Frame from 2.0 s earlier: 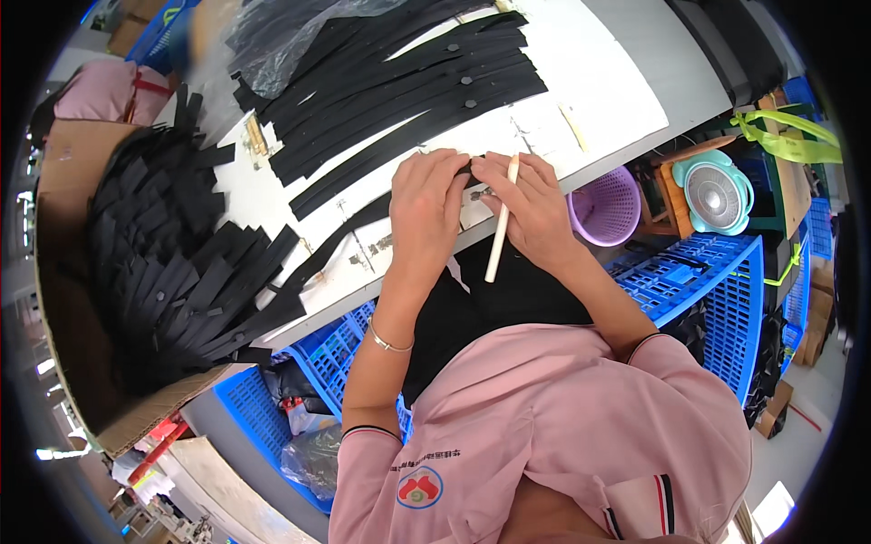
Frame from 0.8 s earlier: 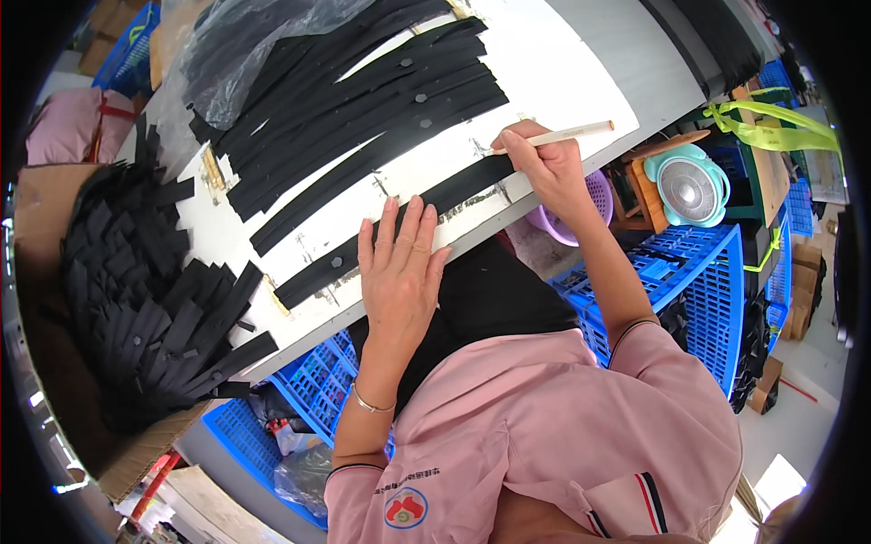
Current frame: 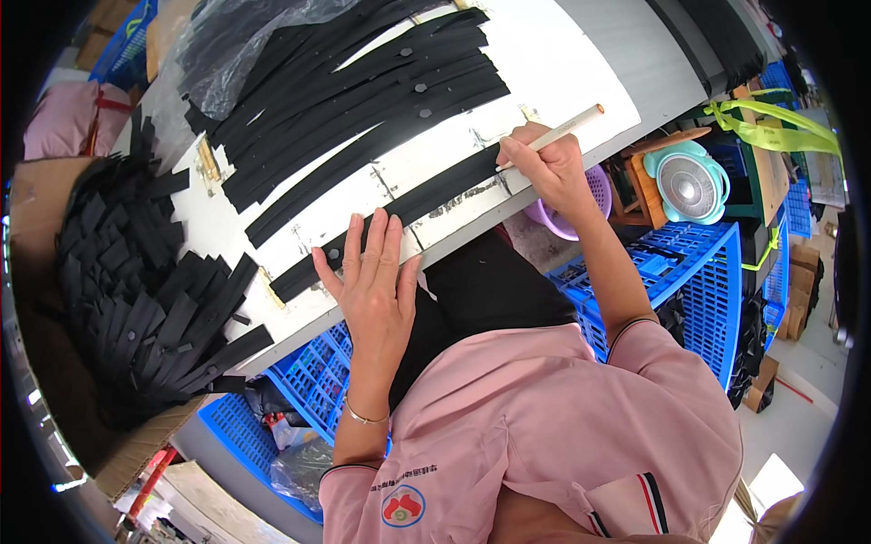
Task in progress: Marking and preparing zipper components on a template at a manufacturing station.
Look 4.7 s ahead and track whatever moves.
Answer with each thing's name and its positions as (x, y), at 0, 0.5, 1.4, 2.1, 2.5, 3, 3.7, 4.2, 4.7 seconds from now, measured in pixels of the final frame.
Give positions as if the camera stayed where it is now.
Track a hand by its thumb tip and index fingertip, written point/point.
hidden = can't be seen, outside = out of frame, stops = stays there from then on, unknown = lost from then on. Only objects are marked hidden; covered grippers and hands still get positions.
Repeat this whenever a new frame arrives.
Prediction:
white marking pencil: (550, 137) (547, 144) (455, 176) (469, 165) (470, 160) (469, 160) (472, 159) (367, 194) (336, 213)
black zipper: (397, 214) (395, 213) (393, 215) (386, 219) (383, 222) (385, 220) (387, 219) (386, 219) (380, 222)
right hand: (504, 145)/(500, 159) (494, 154)/(487, 172) (406, 194)/(416, 204) (423, 179)/(427, 201) (426, 174)/(427, 195) (423, 175)/(422, 195) (427, 172)/(426, 192) (318, 221)/(326, 229) (299, 244)/(320, 244)

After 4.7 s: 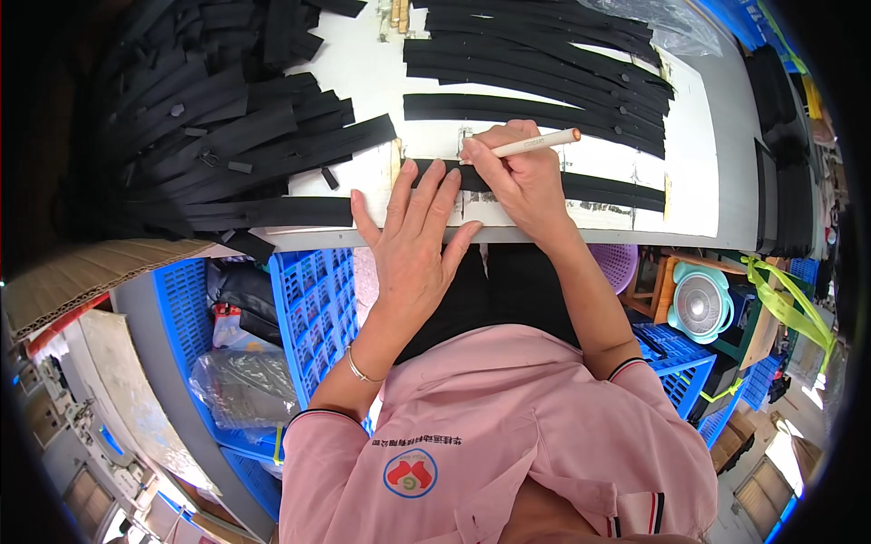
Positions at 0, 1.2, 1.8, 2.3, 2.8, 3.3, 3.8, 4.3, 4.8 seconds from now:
white marking pencil: (520, 147) (568, 189) (606, 259) (533, 153) (567, 227) (575, 113) (600, 238) (646, 244) (608, 201)
black zipper: (533, 181) (533, 181) (537, 181) (535, 182) (536, 178) (539, 98) stops
black zipper: hidden hidden (280, 156) (280, 156) (280, 156) (328, 153) (507, 175) (553, 177) (542, 177)
left hand: (474, 225)/(453, 177) (471, 225)/(451, 176) (467, 227)/(451, 177) (469, 224)/(450, 177) (399, 192)/(393, 143) (388, 143)/(397, 122) (544, 213)/(547, 158) (473, 231)/(450, 172) (476, 225)/(446, 166)
right hand: (463, 147)/(474, 161) (504, 181)/(500, 191) (571, 213)/(573, 185) (476, 152)/(472, 157) (533, 193)/(545, 161) (551, 105)/(562, 70) (576, 217)/(596, 185) (636, 218)/(647, 199) (560, 163)/(543, 143)

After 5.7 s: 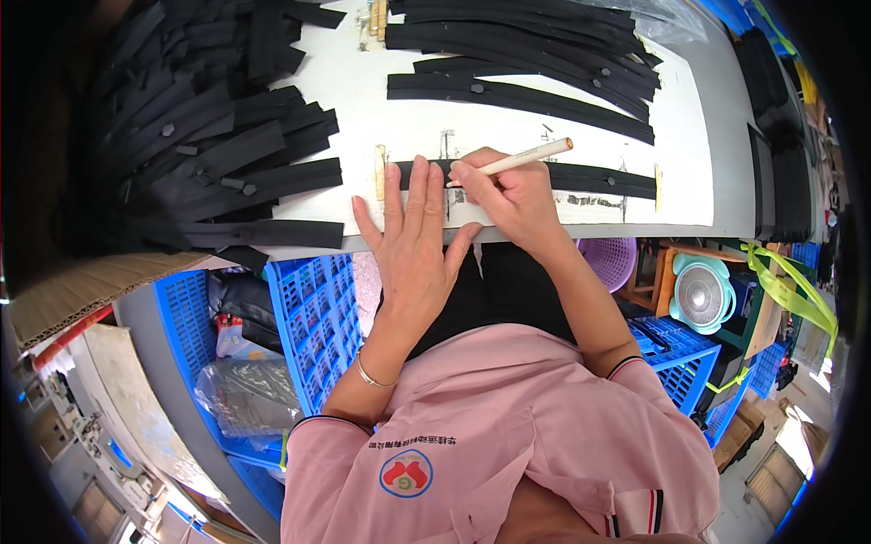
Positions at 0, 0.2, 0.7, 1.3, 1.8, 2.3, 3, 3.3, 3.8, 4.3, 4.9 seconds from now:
white marking pencil: (510, 162) (506, 165) (610, 168) (598, 166) (590, 172) (673, 185) (657, 175) (663, 180) (665, 184) (677, 187) (663, 186)
black zipper: (527, 175) (528, 175) (528, 176) (535, 175) (533, 173) (530, 175) (532, 176) (534, 177) (528, 176) (528, 123) (516, 119)
right hand: (460, 171)/(456, 176) (458, 175)/(456, 178) (567, 153)/(558, 160) (555, 151)/(553, 163) (554, 166)/(552, 175) (634, 170)/(620, 179) (629, 160)/(619, 166) (639, 167)/(626, 172) (636, 177)/(624, 186) (653, 171)/(639, 173) (641, 158)/(636, 137)

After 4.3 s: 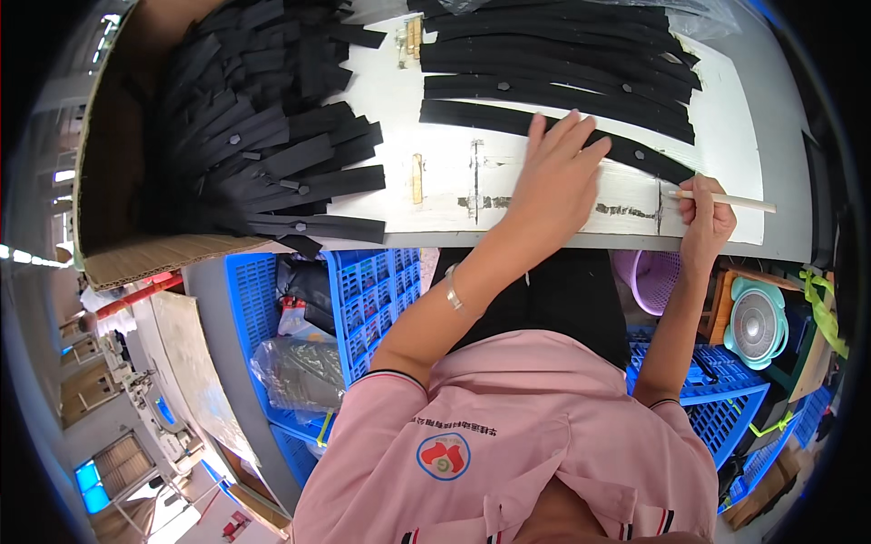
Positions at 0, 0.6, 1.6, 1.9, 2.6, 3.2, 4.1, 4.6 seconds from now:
white marking pencil: (723, 199) (706, 197) (683, 256) (690, 255) (544, 164) (541, 170) (635, 172) (636, 182)
black zipper: (293, 224) (295, 216) (569, 179) (558, 178) (552, 179) (546, 179) (563, 179) (567, 177)
left hand: (590, 172)/(606, 144) (355, 225)/(365, 197) (536, 236)/(514, 175) (490, 227)/(454, 176) unknown
right hand: (697, 180)/(683, 182) (682, 165)/(678, 143) (678, 224)/(690, 200) (685, 220)/(692, 198) (493, 159)/(494, 158) (491, 172)/(494, 176) (594, 157)/(590, 167) (595, 168)/(589, 175)

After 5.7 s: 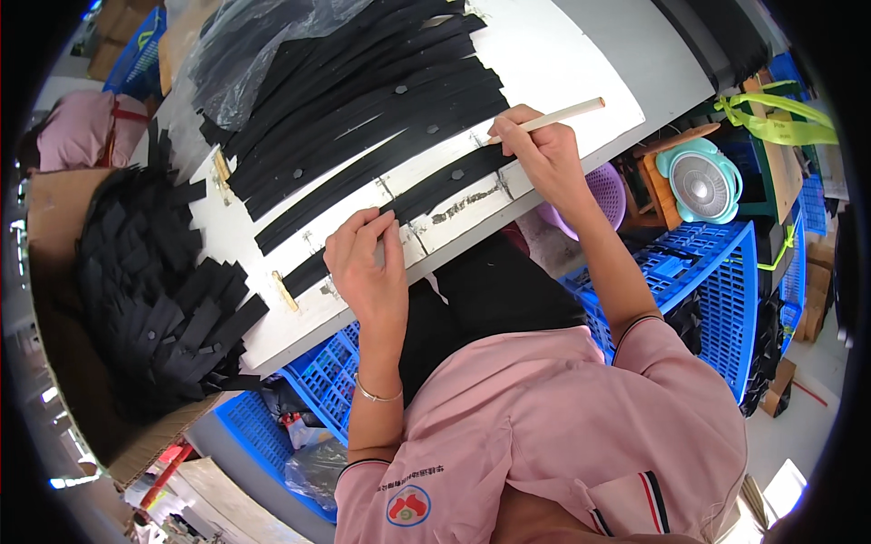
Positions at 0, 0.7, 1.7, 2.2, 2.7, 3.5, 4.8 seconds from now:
white marking pencil: (546, 121) (540, 127) (551, 139) (554, 124) (551, 115) (554, 190) (374, 215)
black zipper: (404, 207) (403, 210) (329, 66) (313, 64) (313, 64) (313, 64) hidden
black zipper: hidden hidden hidden hidden (210, 348) (398, 203) (387, 223)
batch of black zippers: (351, 92) (351, 92) (320, 53) (310, 58) stops
left hand: (393, 226)/(391, 215) (473, 173)/(470, 166) (377, 46)/(367, 8) (377, 121)/(373, 85) (244, 316)/(239, 297) (415, 252)/(376, 212) (380, 289)/(326, 264)
right hand: (500, 123)/(489, 136) (494, 132)/(491, 139) (507, 142)/(503, 155) (513, 126)/(507, 139) (508, 118)/(502, 130) (527, 175)/(526, 135) (330, 239)/(335, 236)

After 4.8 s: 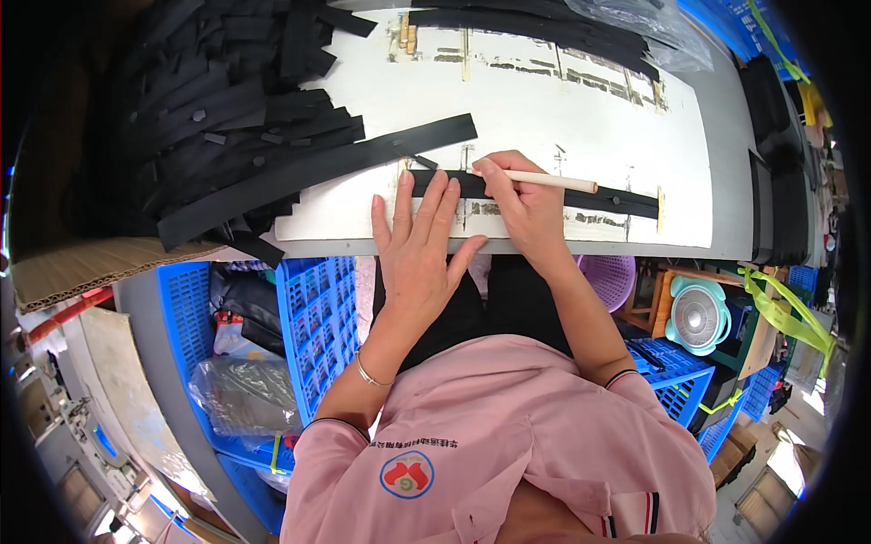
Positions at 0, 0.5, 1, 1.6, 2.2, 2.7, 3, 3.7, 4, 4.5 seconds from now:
white marking pencil: (535, 178) (529, 175) (559, 189) (609, 192) (612, 197) (612, 205) (680, 208) (661, 206) (649, 200) (660, 217)
left hand: (478, 241)/(452, 186) (477, 240)/(450, 186) (473, 241)/(449, 189) (467, 240)/(448, 187) (539, 202)/(543, 193) (532, 201)/(536, 192) (530, 201)/(533, 190) (607, 207)/(609, 201) (605, 207)/(606, 199) (405, 158)/(410, 127)
right hand: (481, 167)/(478, 168) (476, 173)/(474, 180) (510, 178)/(497, 193) (570, 170)/(566, 182) (571, 175)/(566, 188) (573, 193)/(570, 207) (650, 185)/(634, 193) (634, 188)/(624, 195) (625, 189)/(618, 203) (635, 186)/(626, 179)

